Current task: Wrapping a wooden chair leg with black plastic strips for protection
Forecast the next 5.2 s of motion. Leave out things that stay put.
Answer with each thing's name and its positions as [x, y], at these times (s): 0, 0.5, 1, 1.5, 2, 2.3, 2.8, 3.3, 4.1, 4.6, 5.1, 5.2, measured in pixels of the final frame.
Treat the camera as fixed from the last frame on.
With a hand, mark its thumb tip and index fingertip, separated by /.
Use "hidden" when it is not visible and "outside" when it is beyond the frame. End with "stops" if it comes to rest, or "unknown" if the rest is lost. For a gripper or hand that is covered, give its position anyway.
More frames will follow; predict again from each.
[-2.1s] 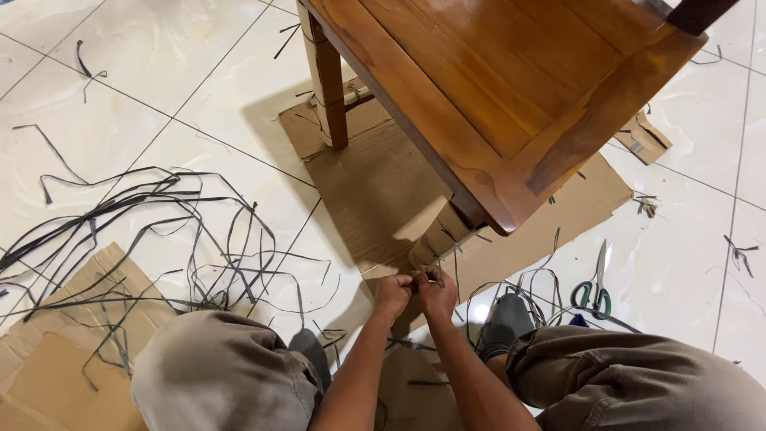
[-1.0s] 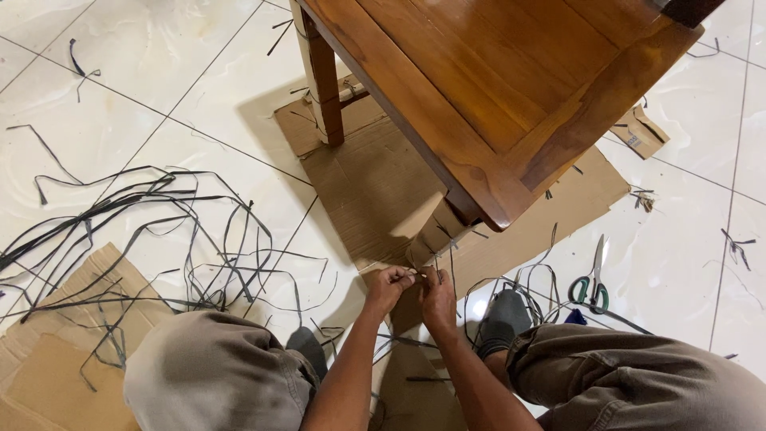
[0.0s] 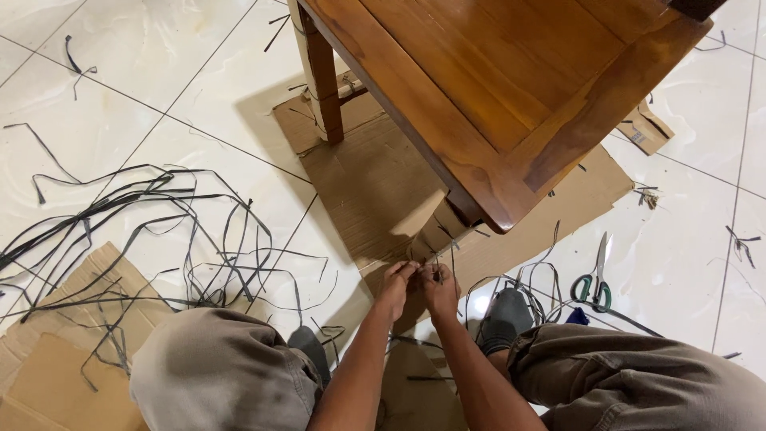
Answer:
left hand: [417, 257]/[410, 258] [413, 279]/[418, 264] [408, 273]/[407, 272] [410, 268]/[412, 270] [415, 275]/[418, 278] [416, 273]/[417, 276] [406, 265]/[403, 274] [402, 262]/[402, 272] [424, 276]/[421, 281] [414, 284]/[418, 276] [412, 289]/[415, 278] [408, 288]/[411, 280]
right hand: [423, 267]/[425, 273] [424, 275]/[422, 274] [432, 276]/[434, 277] [446, 260]/[446, 270] [441, 262]/[440, 274] [438, 263]/[438, 275] [448, 255]/[449, 260] [438, 261]/[436, 272] [425, 278]/[425, 282] [418, 271]/[424, 274] [421, 269]/[426, 269] [424, 270]/[426, 271]

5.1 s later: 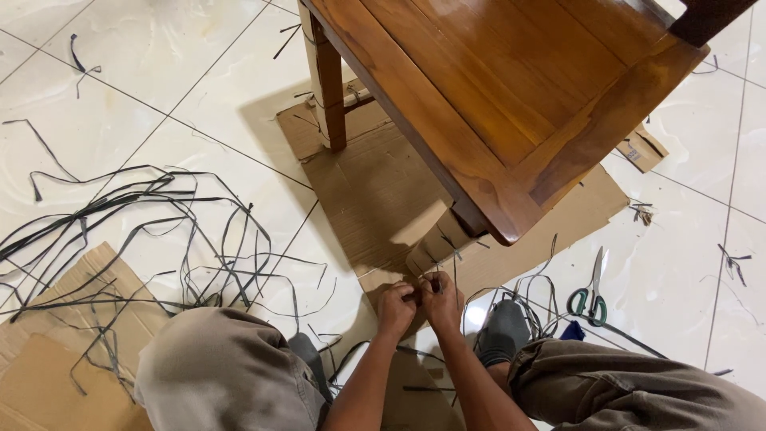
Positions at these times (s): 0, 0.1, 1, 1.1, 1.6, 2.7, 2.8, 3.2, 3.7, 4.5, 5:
left hand: [412, 300]/[414, 289] [407, 299]/[411, 291] [413, 288]/[411, 281] [415, 285]/[414, 279] [419, 272]/[403, 277] [415, 272]/[408, 271] [416, 272]/[407, 271] [417, 272]/[413, 276] [414, 272]/[412, 275] [417, 277]/[417, 275] [417, 282]/[417, 275]

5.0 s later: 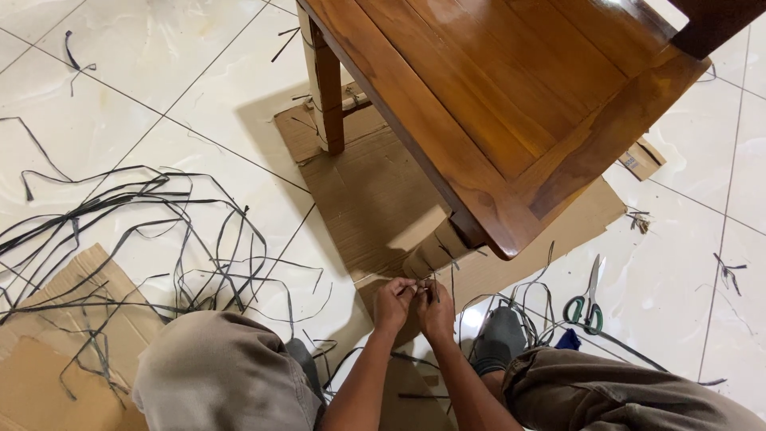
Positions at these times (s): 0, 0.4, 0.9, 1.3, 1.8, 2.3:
left hand: [414, 290]/[415, 283] [409, 279]/[410, 280] [405, 275]/[406, 275] [419, 284]/[414, 282] [422, 283]/[418, 283] [415, 292]/[419, 291]
right hand: [422, 291]/[422, 288] [425, 292]/[427, 290] [425, 296]/[425, 299] [421, 300]/[422, 305] [418, 302]/[420, 303] [420, 313]/[422, 318]

